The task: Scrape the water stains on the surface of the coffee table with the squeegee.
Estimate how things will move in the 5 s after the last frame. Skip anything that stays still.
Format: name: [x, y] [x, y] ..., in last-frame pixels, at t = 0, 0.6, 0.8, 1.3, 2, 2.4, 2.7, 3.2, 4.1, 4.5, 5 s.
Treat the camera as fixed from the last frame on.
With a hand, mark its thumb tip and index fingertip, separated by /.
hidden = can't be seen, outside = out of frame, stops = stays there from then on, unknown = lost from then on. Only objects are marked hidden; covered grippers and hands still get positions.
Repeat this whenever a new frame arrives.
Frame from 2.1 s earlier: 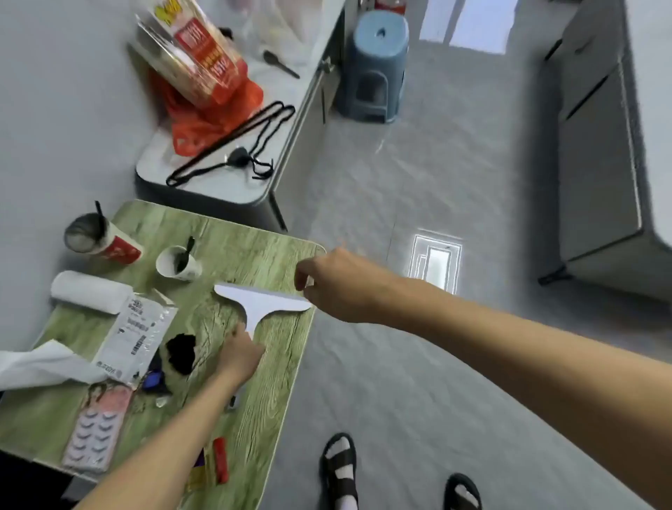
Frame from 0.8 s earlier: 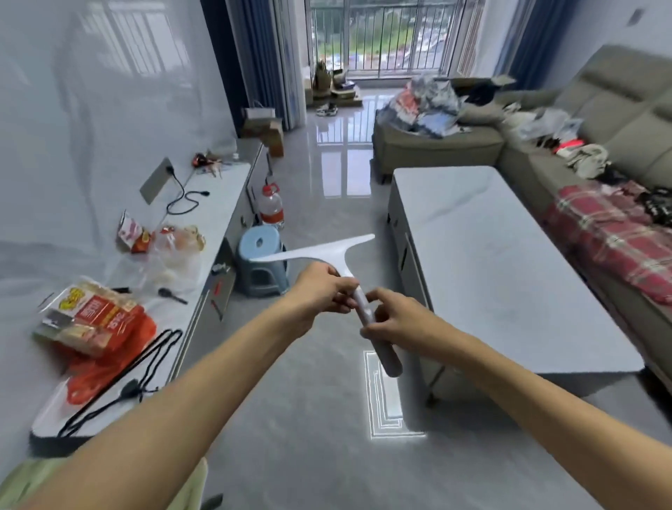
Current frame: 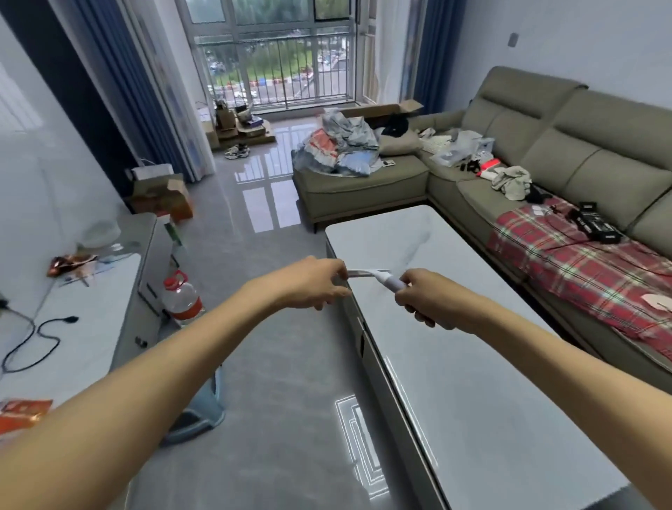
white squeegee with gray handle: [382, 277] [378, 160] [384, 158] [405, 173] [432, 202] [428, 203] [426, 211] [421, 216] [420, 211] [426, 213] [442, 215]
left hand: [353, 285]/[349, 276] [363, 161]/[361, 161] [358, 152]/[357, 154] [375, 159]/[375, 162] [391, 219]/[390, 213] [389, 221]/[391, 216] stops
right hand: [401, 290]/[403, 296] [390, 167]/[391, 170] [387, 160]/[389, 167] [408, 178]/[406, 181] [430, 203]/[433, 206] [426, 209]/[427, 210] [426, 212]/[427, 215] [418, 218]/[418, 221] [420, 214]/[420, 216] [424, 218]/[427, 218] [436, 219]/[440, 221]

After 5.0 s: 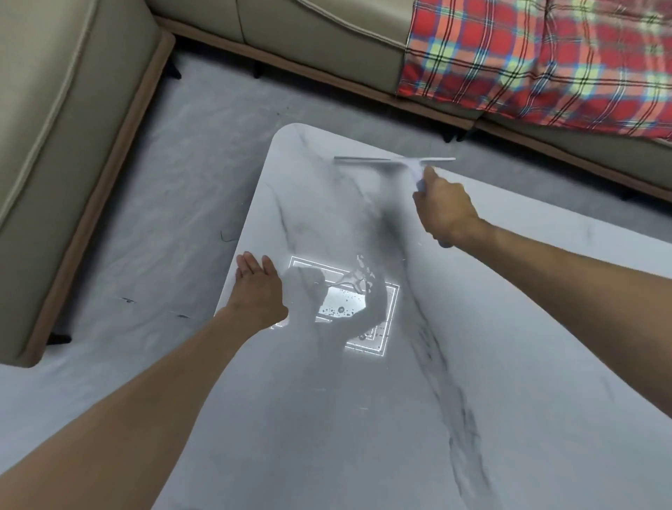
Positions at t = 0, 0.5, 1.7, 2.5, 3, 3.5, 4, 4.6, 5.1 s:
white squeegee with gray handle: [416, 169] [376, 215] [296, 314] [373, 305] [249, 309] [244, 439] [264, 494] outside outside
left hand: [278, 298]/[259, 253] [249, 290]/[253, 257] [197, 336]/[199, 363] [218, 373]/[218, 395] [144, 450]/[147, 453] [130, 492]/[137, 492] outside/[156, 478] outside/[178, 478] [214, 483]/[213, 467]
right hand: [422, 202]/[421, 188] [386, 243]/[386, 232] [341, 329]/[312, 303] [413, 330]/[393, 306] [273, 356]/[266, 318] [284, 460]/[263, 420] [308, 480]/[267, 476] [300, 491]/[252, 504] [346, 509]/[317, 494]

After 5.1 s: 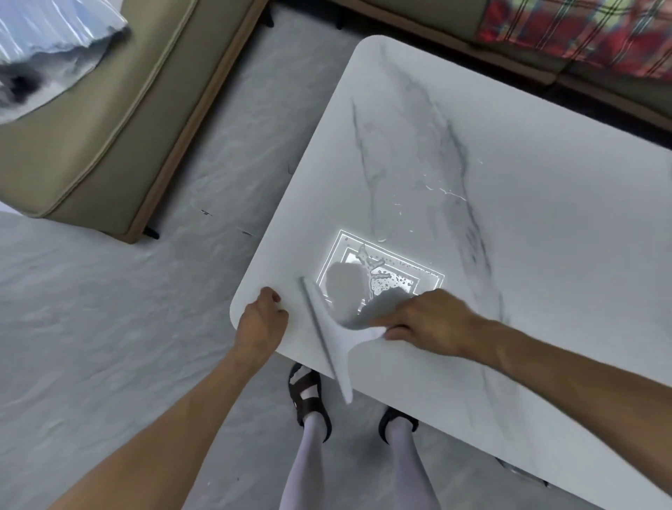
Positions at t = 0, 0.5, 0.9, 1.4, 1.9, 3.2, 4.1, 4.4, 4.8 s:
white squeegee with gray handle: [353, 336] [455, 315] [377, 330] [344, 283] [431, 274] [430, 287] [533, 168] [525, 76] [563, 170]
left hand: [274, 309]/[273, 301] [324, 333]/[322, 316] [279, 312]/[273, 306] [266, 297]/[266, 313] [331, 290]/[326, 290] [311, 248]/[323, 260] [420, 235]/[391, 176] stops
right hand: [384, 330]/[360, 316] [491, 303]/[469, 296] [397, 319]/[377, 313] [375, 278]/[360, 271] [459, 271]/[441, 263] [467, 283]/[445, 274] [577, 166]/[559, 165] [536, 94]/[522, 91] [585, 191]/[569, 185]

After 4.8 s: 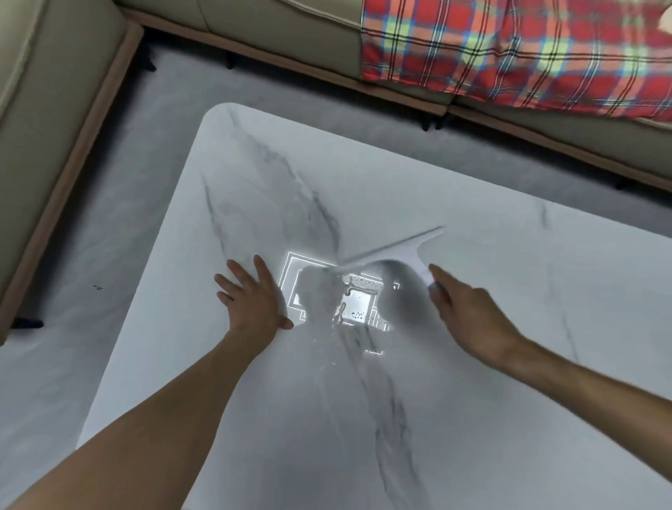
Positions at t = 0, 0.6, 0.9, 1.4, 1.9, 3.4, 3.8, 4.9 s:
white squeegee with gray handle: [412, 259] [435, 280] [492, 179] [449, 296] [416, 228] [440, 220] [417, 350] [449, 431]
left hand: [293, 320]/[254, 257] [292, 321]/[252, 256] [292, 320]/[253, 256] [294, 324]/[256, 259] [282, 364]/[262, 301] [274, 404]/[256, 336] [262, 382]/[254, 334] [272, 429]/[266, 386]
right hand: [432, 284]/[422, 272] [446, 309]/[437, 303] [492, 206]/[480, 208] [459, 317]/[452, 337] [421, 268]/[419, 242] [445, 252]/[441, 230] [433, 392]/[434, 356] [466, 456]/[451, 429]

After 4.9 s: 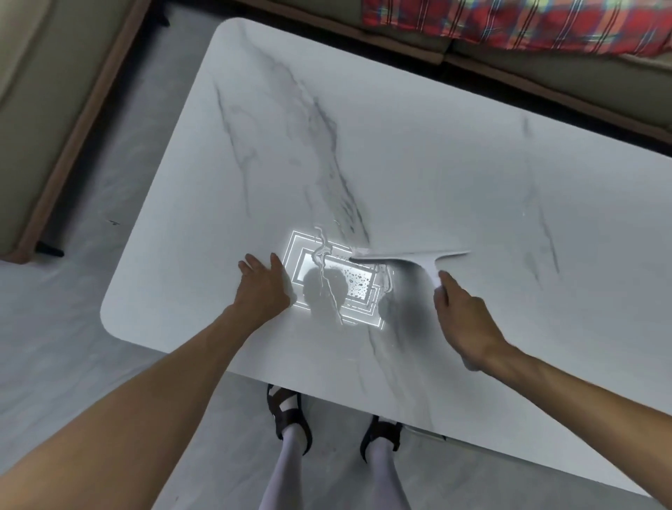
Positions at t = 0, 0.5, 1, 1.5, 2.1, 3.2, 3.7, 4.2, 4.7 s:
white squeegee with gray handle: [428, 265] [336, 219] [371, 297] [337, 335] [292, 372] [442, 367] [437, 411] [530, 374] [377, 405]
left hand: [275, 288]/[270, 258] [234, 314]/[237, 276] [245, 316]/[248, 283] [253, 342]/[262, 303] [239, 346]/[243, 315] [328, 364]/[307, 347] [325, 362]/[314, 342] [322, 367]/[308, 345] [303, 373]/[300, 345]
right hand: [442, 278]/[432, 267] [348, 244]/[346, 229] [397, 316]/[382, 293] [368, 335]/[344, 321] [324, 370]/[301, 358] [477, 355]/[452, 344] [463, 400]/[436, 390] [565, 364]/[534, 353] [403, 397]/[380, 384]

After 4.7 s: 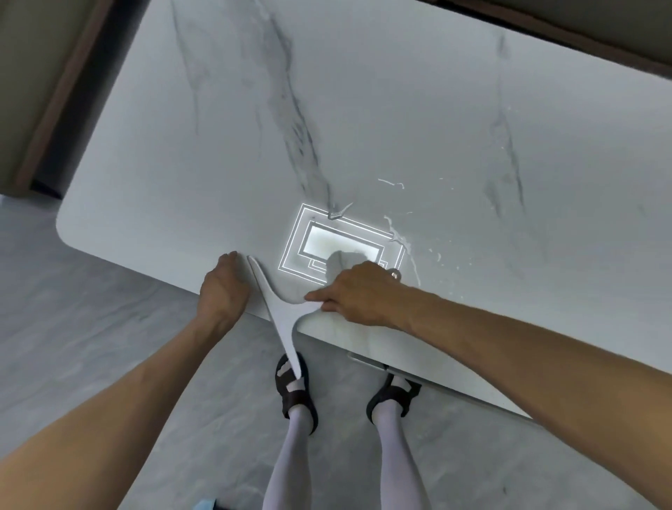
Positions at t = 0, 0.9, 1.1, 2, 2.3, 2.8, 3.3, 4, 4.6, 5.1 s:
white squeegee with gray handle: [296, 311] [349, 211] [421, 193] [404, 268] [490, 255] [408, 340] [549, 308] [429, 365] [600, 341] [538, 397]
left hand: [231, 281]/[236, 258] [286, 246]/[284, 219] [311, 250]/[310, 235] [295, 279]/[297, 257] [309, 278]/[312, 259] [332, 303]/[329, 272] [365, 298]/[367, 294] [367, 285]/[358, 295] [456, 342]/[423, 314] [452, 348]/[425, 340]
right hand: [322, 304]/[305, 295] [387, 201]/[370, 196] [466, 194]/[448, 186] [444, 270]/[423, 260] [531, 257]/[508, 247] [440, 337]/[419, 325] [590, 307]/[559, 294] [463, 360]/[441, 346] [648, 342]/[617, 328] [576, 385]/[548, 381]

